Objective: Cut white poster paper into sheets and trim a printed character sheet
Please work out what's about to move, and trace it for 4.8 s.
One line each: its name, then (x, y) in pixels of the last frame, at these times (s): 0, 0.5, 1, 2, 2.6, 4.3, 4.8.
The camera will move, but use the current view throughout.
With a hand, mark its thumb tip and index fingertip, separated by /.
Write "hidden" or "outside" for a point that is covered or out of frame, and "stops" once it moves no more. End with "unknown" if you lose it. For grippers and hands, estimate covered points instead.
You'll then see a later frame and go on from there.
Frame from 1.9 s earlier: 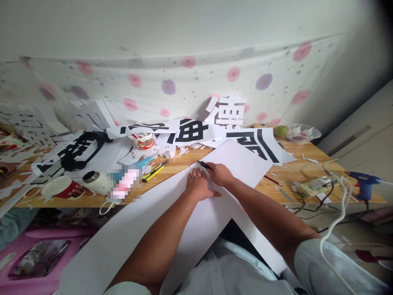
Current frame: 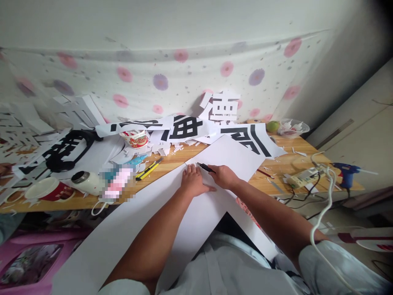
black utility knife: (206, 168) (212, 173) (219, 180) (238, 197) (225, 184) (262, 206) (233, 182)
long narrow white strip: (230, 202) (228, 203) (229, 204) (227, 202) (229, 203) (237, 212) (231, 207)
left hand: (215, 188)/(199, 166) (216, 187)/(199, 167) (216, 188)/(198, 166) (216, 187)/(198, 166) (217, 187)/(198, 166) (227, 193)/(203, 173) (226, 193)/(202, 170)
right hand: (211, 173)/(207, 169) (217, 179)/(213, 173) unknown

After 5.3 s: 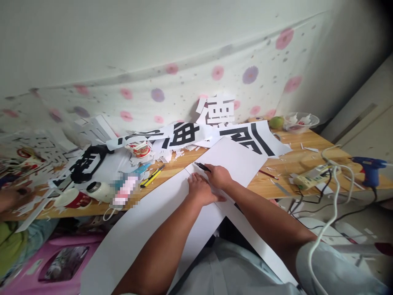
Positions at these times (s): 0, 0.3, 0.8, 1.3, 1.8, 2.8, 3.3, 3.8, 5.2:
black utility knife: (203, 167) (200, 166) (199, 167) (200, 168) (208, 175) (227, 191) (237, 202) hidden (200, 166)
right hand: (206, 171)/(205, 166) (202, 169)/(202, 164) (202, 170)/(201, 168) (203, 173)/(204, 172) (212, 180)/(211, 177) (234, 199)/(229, 192) (246, 211)/(239, 200) unknown

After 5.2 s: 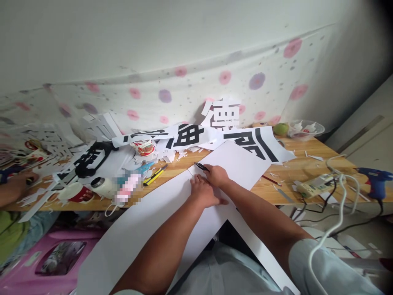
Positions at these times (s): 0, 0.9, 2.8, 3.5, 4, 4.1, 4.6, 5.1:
black utility knife: (203, 167) (205, 171) (255, 209) (203, 168) stops
right hand: (205, 171)/(205, 167) (208, 176)/(208, 176) (262, 210)/(258, 204) (205, 171)/(205, 167) (204, 171)/(204, 171) stops

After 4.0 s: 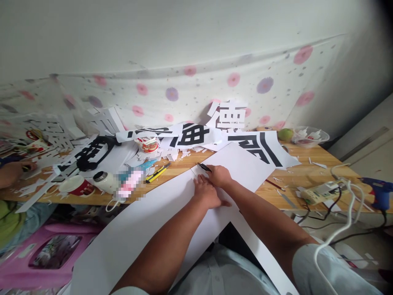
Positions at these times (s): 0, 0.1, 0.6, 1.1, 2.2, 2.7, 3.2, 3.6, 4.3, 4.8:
black utility knife: (205, 168) (205, 168) (205, 168) (206, 169) (230, 193) (246, 203) (265, 214) (238, 186) (204, 168) (205, 169)
right hand: (208, 171)/(208, 171) (208, 172)/(208, 171) (207, 172)/(207, 170) (209, 173)/(209, 173) (236, 200)/(233, 196) unknown

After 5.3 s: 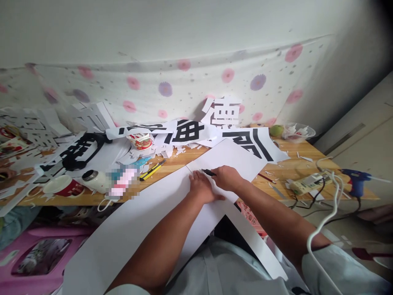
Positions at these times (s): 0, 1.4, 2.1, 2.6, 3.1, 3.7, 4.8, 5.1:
black utility knife: (209, 173) hidden (199, 162) (199, 164) (213, 173) (276, 182) (292, 173) (286, 181)

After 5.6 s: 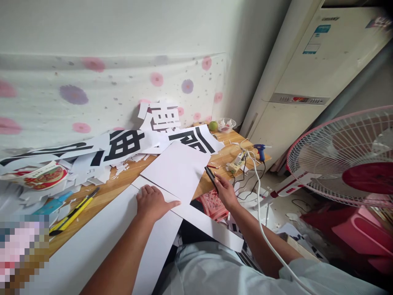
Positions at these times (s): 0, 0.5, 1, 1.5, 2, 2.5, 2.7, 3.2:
black utility knife: (211, 176) (207, 172) (207, 172) (204, 169) (211, 169) (214, 174) stops
long narrow white strip: (185, 211) (185, 212) (186, 212) (187, 212) (187, 212) (185, 216) (185, 219) (171, 204)
large white poster sheet: (102, 246) (102, 246) (102, 246) (102, 246) (102, 246) (102, 246) (102, 246) outside
left hand: (178, 200)/(152, 187) (178, 201)/(152, 187) (178, 200)/(152, 187) (180, 203)/(153, 187) (181, 204)/(153, 187) (177, 200)/(154, 188) (161, 196)/(152, 189) (126, 200)/(113, 208)
right hand: (214, 179)/(212, 175) (221, 179)/(218, 178) (216, 171)/(218, 169) (206, 173)/(206, 167) (210, 176)/(209, 172) (184, 221)/(181, 205) stops

